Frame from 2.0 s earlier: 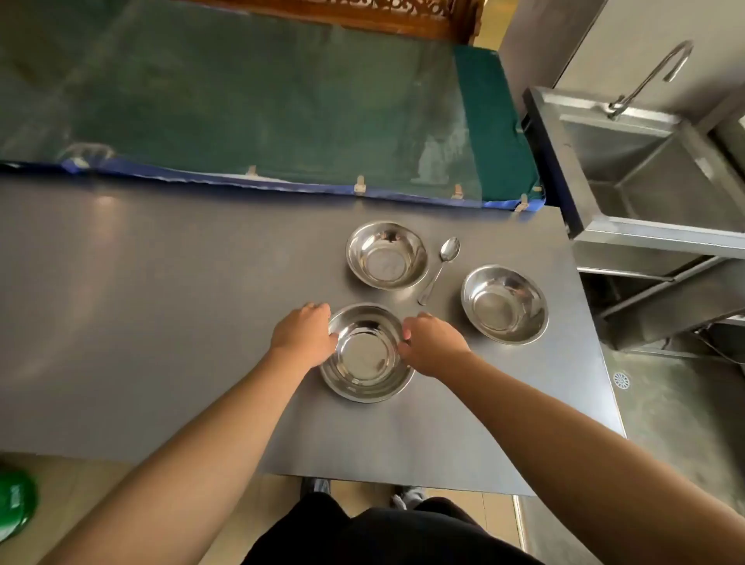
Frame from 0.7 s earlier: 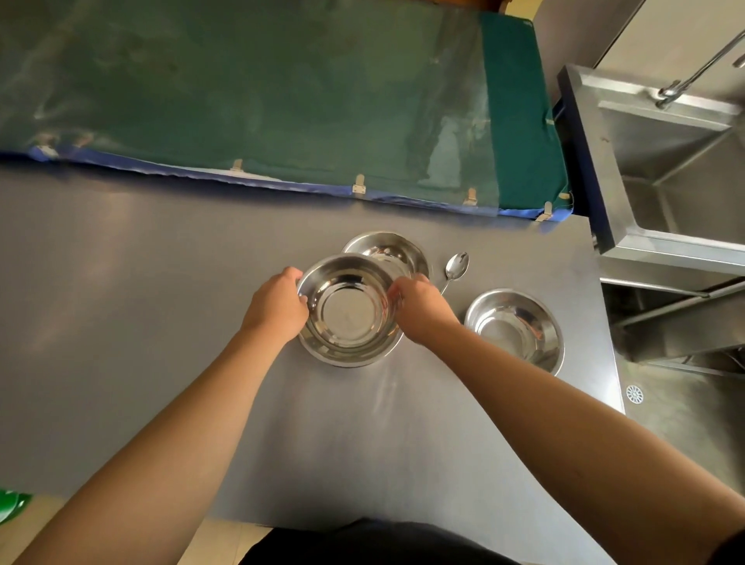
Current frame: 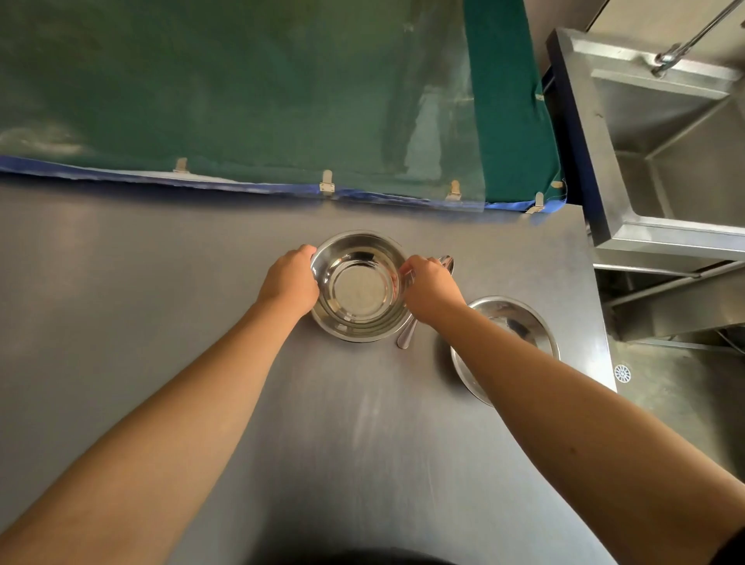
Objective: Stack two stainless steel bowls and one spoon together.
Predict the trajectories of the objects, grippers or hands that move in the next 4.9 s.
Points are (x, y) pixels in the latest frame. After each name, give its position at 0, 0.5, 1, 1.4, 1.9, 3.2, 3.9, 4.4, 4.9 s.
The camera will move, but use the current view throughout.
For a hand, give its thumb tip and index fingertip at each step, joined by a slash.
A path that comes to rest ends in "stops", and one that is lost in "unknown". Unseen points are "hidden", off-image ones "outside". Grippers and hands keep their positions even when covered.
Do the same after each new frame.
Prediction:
stainless steel bowl: (360, 288) (359, 295) (361, 330) (373, 354) (391, 382) hidden hidden hidden hidden
stainless steel bowl: (510, 338) (510, 338) (510, 338) (499, 353) (504, 361) (392, 390) stops
metal spoon: (417, 317) (417, 317) (417, 317) (417, 317) (417, 317) (417, 317) (417, 317) (430, 296) (421, 291)
left hand: (308, 278)/(314, 259) (306, 285)/(315, 267) (300, 318)/(313, 293) (312, 347)/(321, 322) (332, 377)/(337, 359) (338, 402)/(339, 386) (336, 391)/(334, 365) stops
right hand: (417, 283)/(403, 270) (422, 295)/(410, 273) (532, 338)/(560, 322) (545, 371)/(553, 345) (542, 394)/(557, 368) (443, 386)/(445, 370) (444, 350)/(446, 343) (422, 314)/(423, 318) (435, 303)/(430, 307)

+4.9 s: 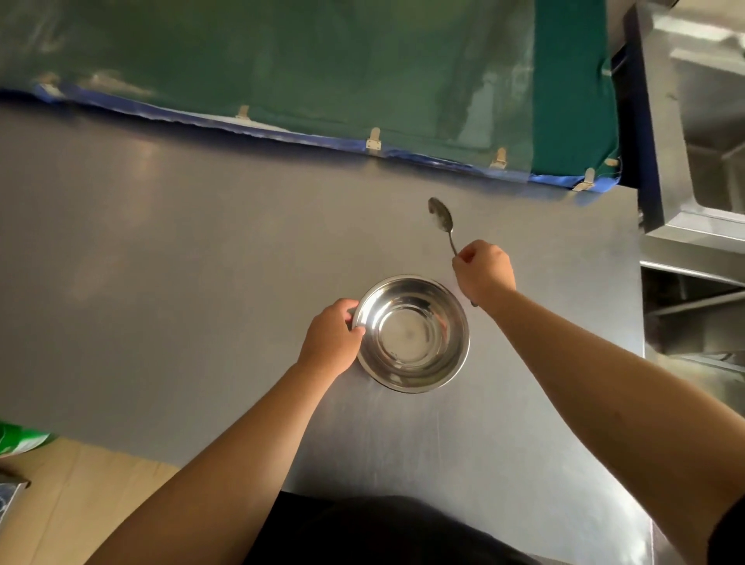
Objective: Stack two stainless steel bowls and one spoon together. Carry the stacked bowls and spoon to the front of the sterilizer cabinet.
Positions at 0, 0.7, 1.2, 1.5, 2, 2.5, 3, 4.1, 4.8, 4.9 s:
stainless steel bowl: (411, 333) (406, 332) (407, 333) (407, 333) (407, 338) (419, 357) (669, 557) hidden hidden hidden
metal spoon: (452, 241) (416, 333) (411, 339) (413, 341) (413, 347) (426, 370) (653, 552) hidden hidden hidden
left hand: (359, 324)/(357, 304) (360, 332)/(361, 308) (371, 330)/(365, 311) (375, 327)/(364, 308) (373, 325)/(368, 308) (387, 323)/(387, 303) (654, 501)/(657, 477) unknown
right hand: (464, 260)/(459, 264) (445, 347)/(442, 350) (437, 347)/(441, 352) (449, 335)/(461, 317) (451, 347)/(463, 332) (471, 384)/(484, 373) outside unknown

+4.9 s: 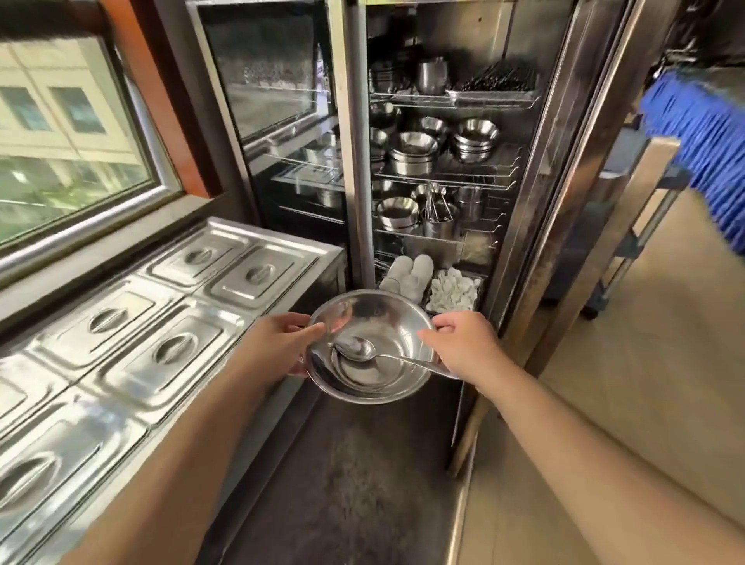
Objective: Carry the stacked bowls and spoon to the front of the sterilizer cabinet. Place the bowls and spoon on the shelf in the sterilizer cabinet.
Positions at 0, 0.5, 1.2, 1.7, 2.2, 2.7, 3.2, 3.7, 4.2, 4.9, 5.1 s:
stainless steel bowl: (371, 346) (408, 231) (438, 164) (472, 147) (483, 158) stops
metal spoon: (388, 356) (418, 245) (447, 177) (478, 159) (485, 168) (491, 168) (488, 169) (489, 170) (483, 162) (455, 196) (449, 205)
left hand: (326, 325)/(320, 323) (378, 218)/(373, 221) (423, 157)/(421, 161) (468, 131)/(455, 150) (473, 155)/(467, 158) (479, 152)/(474, 155) (471, 159)/(467, 157) (443, 183)/(445, 171) (434, 193)/(436, 178) (430, 191)/(436, 177) (429, 191)/(435, 177)
right hand: (419, 331)/(422, 341) (442, 228)/(449, 244) (465, 165)/(480, 178) (496, 155)/(499, 163) (501, 158)/(508, 166) (504, 163)/(512, 168) (503, 164)/(512, 165) (493, 173)/(499, 174) (491, 167)/(489, 170) (462, 201)/(461, 206) (459, 211)/(456, 213)

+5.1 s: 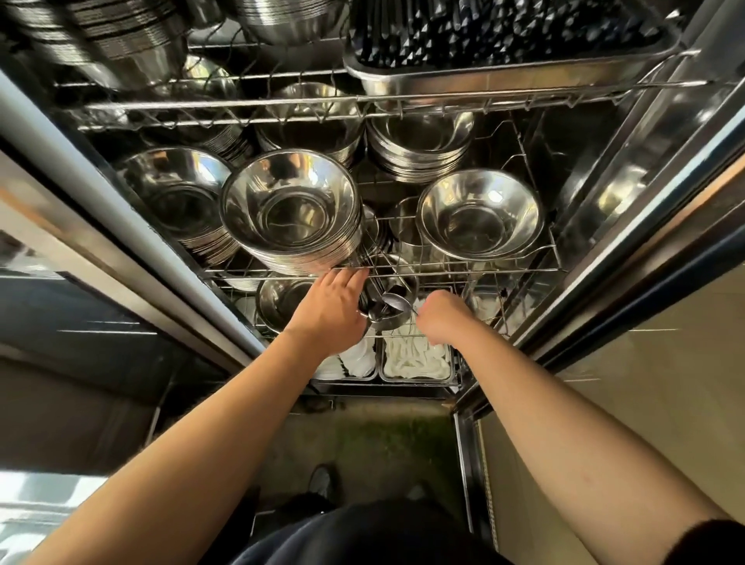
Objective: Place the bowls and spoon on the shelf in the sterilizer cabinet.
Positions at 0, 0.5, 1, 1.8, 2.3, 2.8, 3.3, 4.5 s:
metal spoon: (407, 308) (393, 300) hidden hidden hidden hidden hidden hidden
left hand: (361, 310)/(364, 262) (363, 312)/(364, 262) (364, 313)/(360, 265) (368, 316)/(363, 265) (416, 275)/(406, 236) (447, 268)/(439, 204) (450, 264)/(422, 214) (423, 264)/(397, 219)
right hand: (432, 322)/(429, 328) (410, 309)/(412, 306) (389, 309)/(397, 303) (393, 327)/(394, 332) (464, 262)/(463, 265) (480, 241)/(529, 205) (471, 247)/(519, 212) (440, 259)/(484, 220)

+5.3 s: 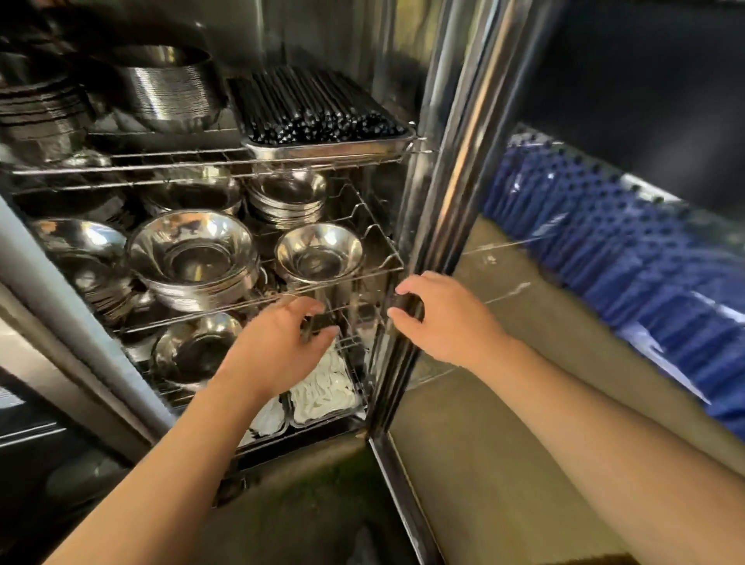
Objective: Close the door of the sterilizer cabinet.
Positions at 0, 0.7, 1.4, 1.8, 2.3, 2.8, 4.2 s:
glass sterilizer cabinet door: (594, 280) (594, 280) (511, 372) (452, 397) (369, 355) (324, 297) (303, 208)

